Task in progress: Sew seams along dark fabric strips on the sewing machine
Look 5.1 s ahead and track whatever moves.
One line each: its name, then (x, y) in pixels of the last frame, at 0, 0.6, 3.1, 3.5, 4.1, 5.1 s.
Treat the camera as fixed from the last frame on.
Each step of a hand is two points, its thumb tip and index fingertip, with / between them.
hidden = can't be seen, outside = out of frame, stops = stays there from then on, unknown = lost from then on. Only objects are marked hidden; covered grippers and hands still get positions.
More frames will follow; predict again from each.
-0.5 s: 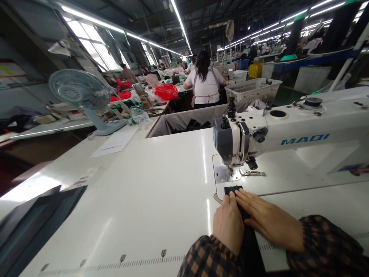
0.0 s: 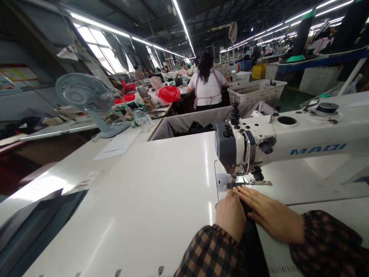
dark fabric strip: (253, 246) (251, 238) outside (274, 273) (270, 266) (261, 252)
left hand: (239, 203)/(239, 192) (238, 201)/(239, 190) outside/(266, 263) (245, 239)/(243, 214) (249, 237)/(248, 212) (240, 216)/(242, 193)
right hand: (251, 214)/(238, 194) (249, 205)/(236, 190) unknown

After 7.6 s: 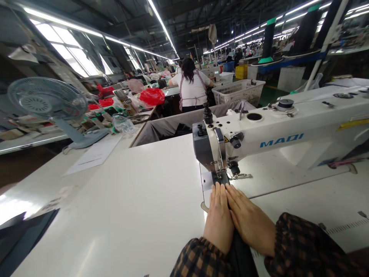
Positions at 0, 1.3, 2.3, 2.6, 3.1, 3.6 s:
dark fabric strip: (238, 235) (231, 225) (225, 193) (224, 193) (224, 187) (223, 186)
left hand: (222, 209)/(225, 189) (222, 201)/(228, 203) (221, 207)/(225, 190) (218, 204)/(225, 189) (220, 209)/(226, 192) (221, 210)/(227, 199)
right hand: (234, 212)/(224, 193) (235, 215)/(226, 198) (235, 209)/(224, 192) (232, 205)/(223, 189) (235, 205)/(232, 207) (234, 206)/(229, 206)

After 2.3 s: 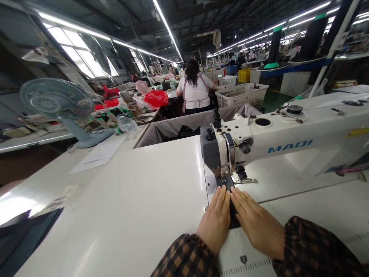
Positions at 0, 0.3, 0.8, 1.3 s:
left hand: (226, 211)/(231, 194) (223, 208)/(230, 193) (226, 213)/(232, 196) (226, 214)/(232, 203)
right hand: (241, 214)/(230, 196) (238, 209)/(229, 193) (241, 210)/(238, 211) (240, 210)/(235, 210)

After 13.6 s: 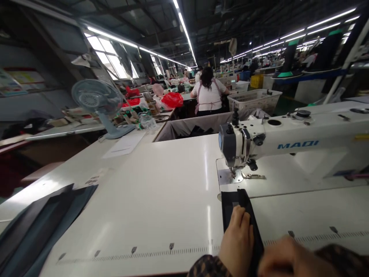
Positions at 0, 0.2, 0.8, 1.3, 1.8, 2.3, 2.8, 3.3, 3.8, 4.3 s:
dark fabric strip: (253, 235) (256, 239) (254, 227) (254, 228) (256, 239) (257, 249) (253, 248) (251, 234) (249, 217) (248, 216)
left hand: (249, 229)/(254, 218) (248, 223)/(253, 222) (247, 215)/(249, 206) (248, 217)/(249, 203) (247, 222)/(248, 204) (236, 224)/(235, 204) (238, 215)/(237, 198) (237, 214)/(235, 191) (239, 194)/(236, 179) (238, 193)/(236, 180)
right hand: (261, 237)/(259, 223) (249, 196)/(245, 189) (245, 194)/(248, 193) (242, 191)/(246, 193) (256, 224)/(246, 205) (250, 220)/(241, 202) (249, 218)/(240, 200) (249, 213)/(238, 195) (245, 197)/(238, 183) (245, 193)/(236, 181)

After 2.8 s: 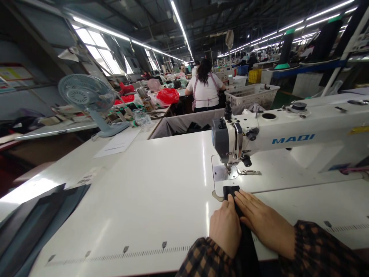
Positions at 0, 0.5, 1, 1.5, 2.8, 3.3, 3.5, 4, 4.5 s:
dark fabric strip: (247, 246) (245, 232) (243, 215) (243, 214) hidden outside (265, 270) (253, 226) (246, 227)
left hand: (232, 214)/(232, 196) (231, 212)/(230, 189) (233, 192)/(231, 177) (233, 191)/(231, 177) unknown
right hand: (244, 216)/(234, 198) (243, 211)/(233, 193) (240, 195)/(232, 181) (239, 191)/(230, 179) unknown

